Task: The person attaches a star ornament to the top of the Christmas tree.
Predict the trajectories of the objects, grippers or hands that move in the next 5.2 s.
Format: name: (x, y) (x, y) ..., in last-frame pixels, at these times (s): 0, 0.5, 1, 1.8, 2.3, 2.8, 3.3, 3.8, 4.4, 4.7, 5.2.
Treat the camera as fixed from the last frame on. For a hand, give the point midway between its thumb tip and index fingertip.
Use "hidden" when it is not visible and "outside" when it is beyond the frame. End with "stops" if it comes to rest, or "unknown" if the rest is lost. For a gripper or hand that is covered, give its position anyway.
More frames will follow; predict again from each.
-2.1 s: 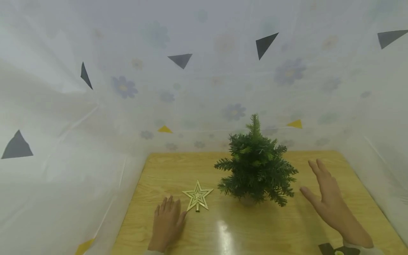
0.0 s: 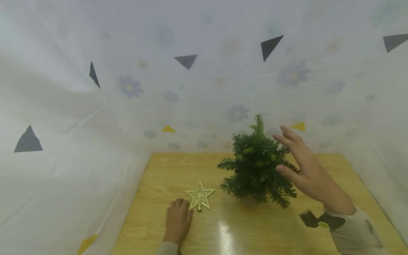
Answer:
gold star tree topper: (200, 196) (200, 196) (200, 196) (198, 197) (198, 195) (198, 192) (191, 184) (193, 179) (195, 172) (195, 167) (193, 159)
left hand: (193, 208) (193, 209) (193, 210) (192, 213) (193, 211) (193, 210) (190, 200) (191, 198) (197, 191) (196, 187) (195, 179)
right hand: (276, 150) (271, 150) (266, 149) (262, 138) (262, 133) (259, 140) (260, 140) (261, 141) (257, 141) stops

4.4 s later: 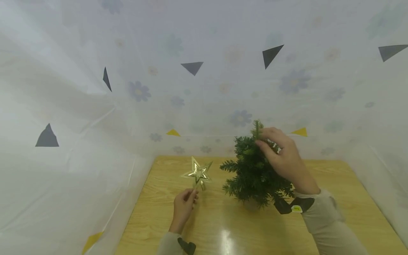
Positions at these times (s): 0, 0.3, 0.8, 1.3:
gold star tree topper: (198, 174) (198, 169) (196, 160) (197, 152)
left hand: (199, 192) (199, 188) (198, 180) (199, 172)

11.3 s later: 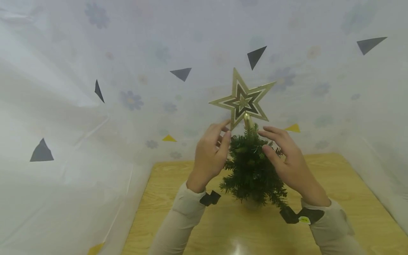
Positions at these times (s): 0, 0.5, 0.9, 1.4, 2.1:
left hand: (232, 126) (216, 134) (210, 142) (209, 155) (202, 168)
right hand: (263, 140) (288, 143) (298, 146) (303, 156) (302, 167)

